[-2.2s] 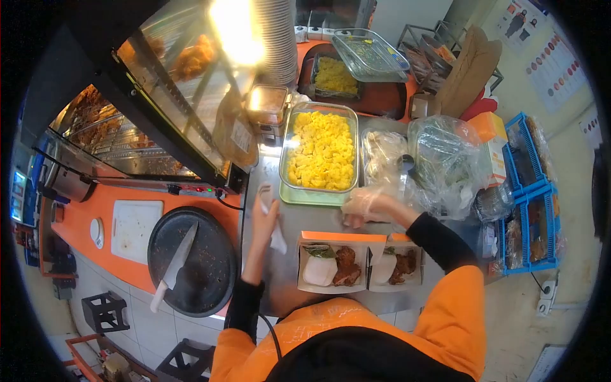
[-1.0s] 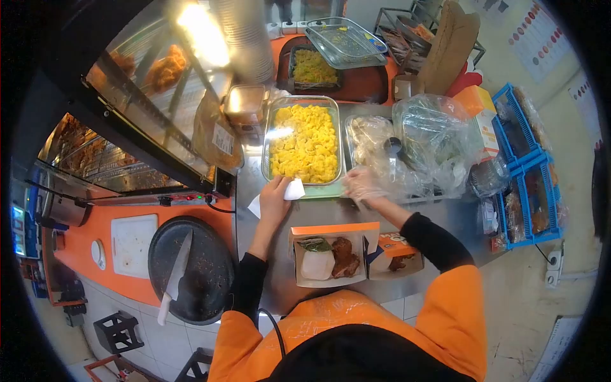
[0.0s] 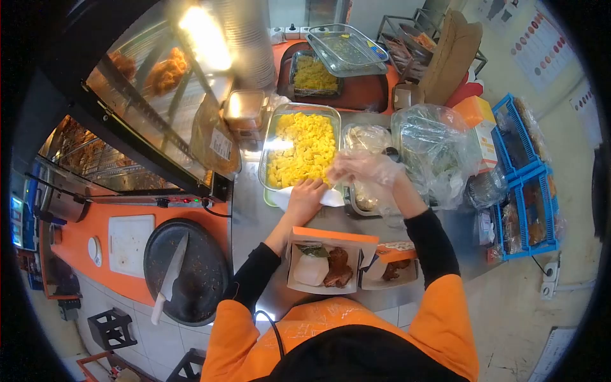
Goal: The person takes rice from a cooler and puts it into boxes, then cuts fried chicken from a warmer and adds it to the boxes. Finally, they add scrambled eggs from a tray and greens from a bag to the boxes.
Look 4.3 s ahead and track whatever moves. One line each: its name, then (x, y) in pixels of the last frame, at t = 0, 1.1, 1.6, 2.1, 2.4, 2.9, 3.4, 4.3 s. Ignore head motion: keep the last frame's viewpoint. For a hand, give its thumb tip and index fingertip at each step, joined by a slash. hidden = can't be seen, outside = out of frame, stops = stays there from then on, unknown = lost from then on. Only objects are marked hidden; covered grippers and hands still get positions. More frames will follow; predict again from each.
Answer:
white paper receipt: (305, 198) (258, 195) (284, 209) (285, 206) (285, 205) (285, 206) (281, 209) (246, 272)
small dark scoop: (390, 155) (406, 135) (321, 175) (315, 167) (318, 170) (313, 175) (329, 150) (322, 240)
left hand: (320, 200)/(326, 187) (253, 167)/(246, 165) (291, 190)/(281, 188) (290, 189)/(279, 186) (290, 189)/(278, 187) (291, 189)/(280, 189) (289, 193)/(279, 190) (246, 252)/(247, 241)
right hand: (338, 163)/(333, 169) (407, 159)/(410, 150) (331, 180)/(328, 168) (325, 177)/(330, 164) (330, 175)/(330, 165) (318, 190)/(326, 173) (320, 154)/(334, 150) (320, 263)/(296, 226)

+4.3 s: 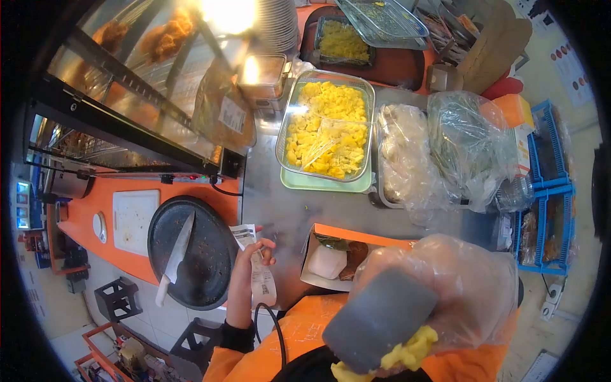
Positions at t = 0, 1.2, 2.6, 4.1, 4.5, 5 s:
white paper receipt: (257, 265) (288, 221) (268, 231) (289, 208) (306, 187) (307, 187)
small dark scoop: (380, 318) (344, 156) (466, 178) (357, 147) (349, 153) (344, 145)
left hand: (257, 244)/(259, 229) (298, 211)/(280, 184) (280, 215)/(278, 187) (295, 190)/(295, 178) (313, 172)/(312, 168) (316, 172)/(310, 169)
right hand: (365, 329)/(332, 263) (347, 169)/(355, 146) (463, 184)/(460, 187) (368, 161)/(364, 144) (357, 162)/(361, 156) (354, 152)/(354, 140)

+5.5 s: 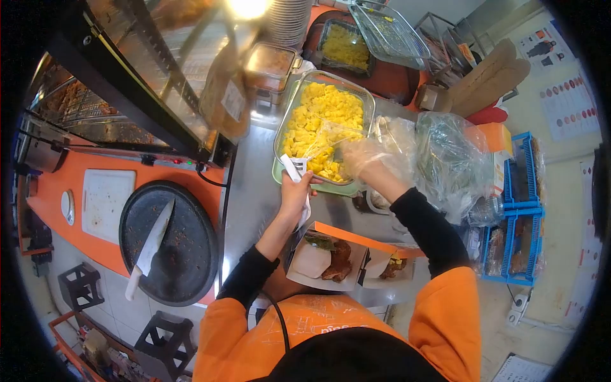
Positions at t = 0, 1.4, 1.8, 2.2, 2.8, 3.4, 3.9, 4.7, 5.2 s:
white paper receipt: (300, 183) (293, 185) (286, 245) (248, 250) (252, 259) (248, 261) (246, 256) (256, 265) (211, 265)
small dark scoop: (338, 153) (343, 146) (361, 135) (353, 224) (349, 224) (341, 234) (348, 234) (340, 149) (441, 240)
larger orange and white meal box: (327, 258) (327, 258) (326, 259) (307, 244) (310, 248) (310, 252) (312, 250) (317, 257) (331, 258)
left hand: (308, 169)/(303, 166) (308, 178)/(301, 172) (309, 233)/(312, 224) (263, 229)/(263, 216) (265, 239)/(264, 225) (265, 246)/(266, 234) (264, 245)/(265, 232) (273, 264)/(271, 244) (216, 268)/(209, 222)
right hand: (343, 170)/(349, 152) (335, 165)/(351, 151) (353, 138)/(368, 155) (353, 230)/(349, 243) (343, 250)/(363, 227) (346, 257)/(348, 231) (352, 253)/(347, 240) (349, 165)/(349, 152) (436, 255)/(450, 229)

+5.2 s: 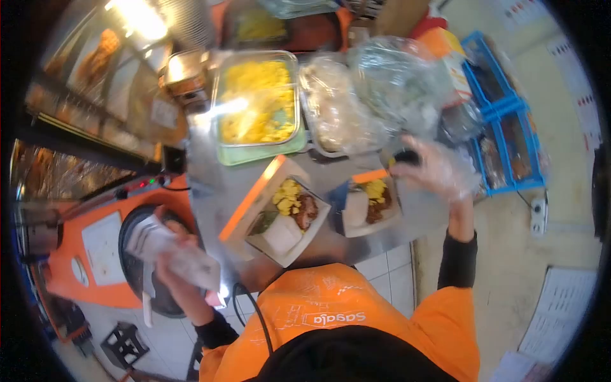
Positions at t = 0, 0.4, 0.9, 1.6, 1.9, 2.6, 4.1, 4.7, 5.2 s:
white paper receipt: (172, 253) (199, 260) (239, 264) (316, 290) (387, 233) (385, 224) (361, 286) (290, 350) (93, 262)
small dark scoop: (403, 158) (384, 185) (293, 113) (283, 113) stops
small dark sauce packet: hidden hidden hidden hidden hidden (495, 31) (391, 211) hidden hidden
left hand: (171, 252)/(163, 217) (186, 275)/(171, 188) (198, 253)/(254, 199) (302, 314)/(263, 243) (386, 238)/(354, 181) (382, 231)/(361, 185) (361, 279)/(343, 247) (287, 358)/(263, 325) (78, 259)/(68, 253)
right hand: (394, 172)/(405, 140) (384, 201)/(397, 179) (312, 125)/(302, 101) unknown

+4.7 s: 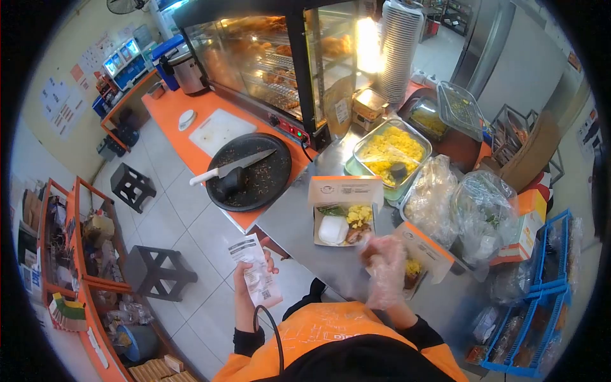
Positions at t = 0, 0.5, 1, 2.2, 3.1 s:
white paper receipt: (256, 270) (231, 114) (232, 70) (381, 234) (477, 275)
sliding glass warmer door: (216, 59) (199, 54) (214, 52) (253, 63) (253, 63)
left hand: (251, 266)/(267, 241) (228, 102)/(225, 94) (233, 60)/(225, 56) (402, 226)/(405, 205) (487, 278)/(492, 269)
right hand: (378, 254)/(378, 244) (362, 244)/(364, 235) (401, 224)/(406, 219) (494, 284)/(511, 283) (443, 322)/(451, 313)

